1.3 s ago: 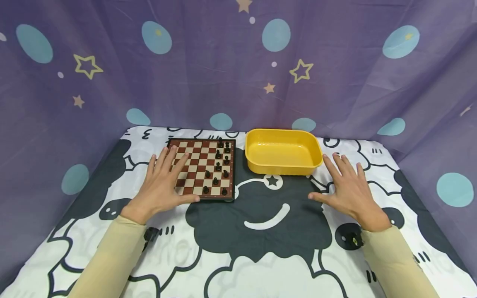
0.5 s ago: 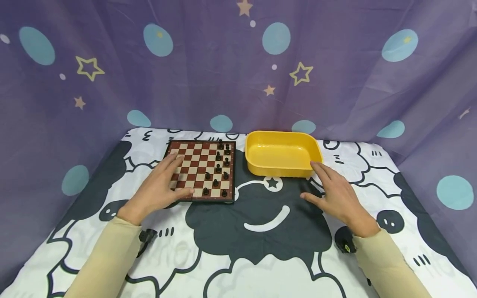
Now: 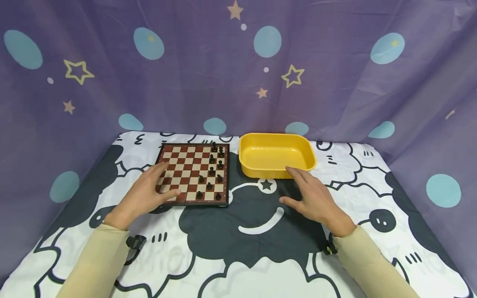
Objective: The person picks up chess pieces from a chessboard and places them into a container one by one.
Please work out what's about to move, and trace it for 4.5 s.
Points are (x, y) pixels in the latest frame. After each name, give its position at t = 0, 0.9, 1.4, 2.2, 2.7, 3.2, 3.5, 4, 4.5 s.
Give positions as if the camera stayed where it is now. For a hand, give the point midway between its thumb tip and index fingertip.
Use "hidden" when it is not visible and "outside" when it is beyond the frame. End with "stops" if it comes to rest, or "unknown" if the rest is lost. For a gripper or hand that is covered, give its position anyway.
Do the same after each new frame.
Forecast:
left hand: (168, 176) (157, 178) (154, 181) stops
right hand: (278, 184) (251, 183) (245, 181) (230, 182) (221, 186) (217, 190) (212, 192) stops

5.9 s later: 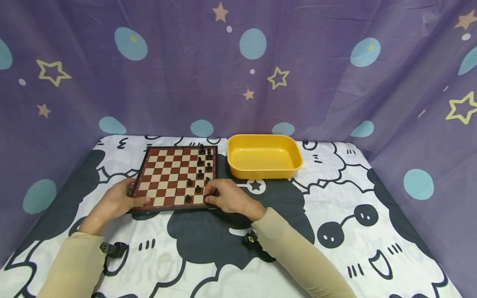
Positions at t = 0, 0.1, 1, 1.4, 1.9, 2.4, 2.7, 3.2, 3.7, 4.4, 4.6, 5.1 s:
small black chess piece: (206, 197) (206, 197) (213, 191) (223, 184) (243, 176) (255, 166) (262, 160) (272, 151) (274, 149) (273, 150) stops
right hand: (200, 199) (200, 198) (206, 190) (217, 185) (237, 177) (249, 166) (257, 159) (266, 151) (268, 147) (267, 149) stops

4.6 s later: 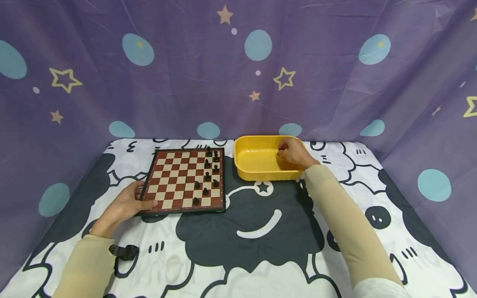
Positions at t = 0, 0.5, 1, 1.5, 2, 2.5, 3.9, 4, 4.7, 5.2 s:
right hand: (273, 150) (272, 152) (272, 152) (271, 152) (272, 150) (271, 150) (252, 166) (250, 168) (234, 176) (221, 181)

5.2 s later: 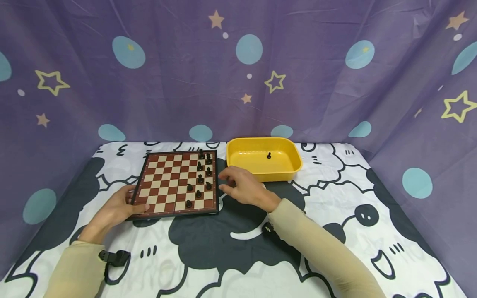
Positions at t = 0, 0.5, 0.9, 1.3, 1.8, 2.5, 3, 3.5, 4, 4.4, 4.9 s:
black chess knight: (209, 185) (209, 185) (209, 185) (209, 185) (208, 185) (208, 185) (208, 185) (209, 185) (215, 184) (220, 183) (230, 181)
right hand: (213, 183) (205, 183) (203, 185) (202, 185) (201, 185) (202, 184) (202, 185) (203, 185) (208, 184) (213, 184) (223, 183)

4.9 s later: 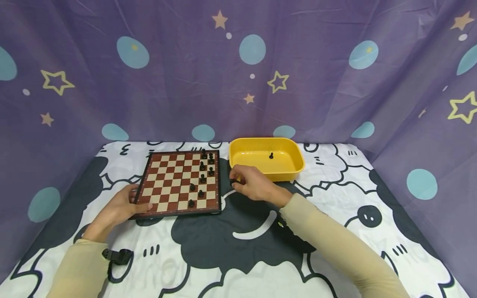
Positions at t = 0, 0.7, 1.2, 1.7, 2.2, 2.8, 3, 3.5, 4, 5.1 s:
black chess knight: (233, 181) (247, 174) (254, 169) (262, 162) (267, 154) (270, 150) (270, 150) (268, 152) (267, 153) (266, 155)
right hand: (226, 182) (240, 174) (248, 168) (255, 163) (261, 154) (264, 150) (264, 149) (263, 151) (261, 154) (260, 155)

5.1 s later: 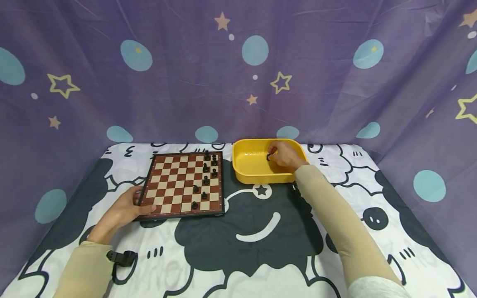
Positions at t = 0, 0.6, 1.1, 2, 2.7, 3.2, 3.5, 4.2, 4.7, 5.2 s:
right hand: (263, 156) (263, 153) (261, 157) (252, 163) (236, 174) (222, 180) (215, 183) (203, 188) (199, 191) (199, 194)

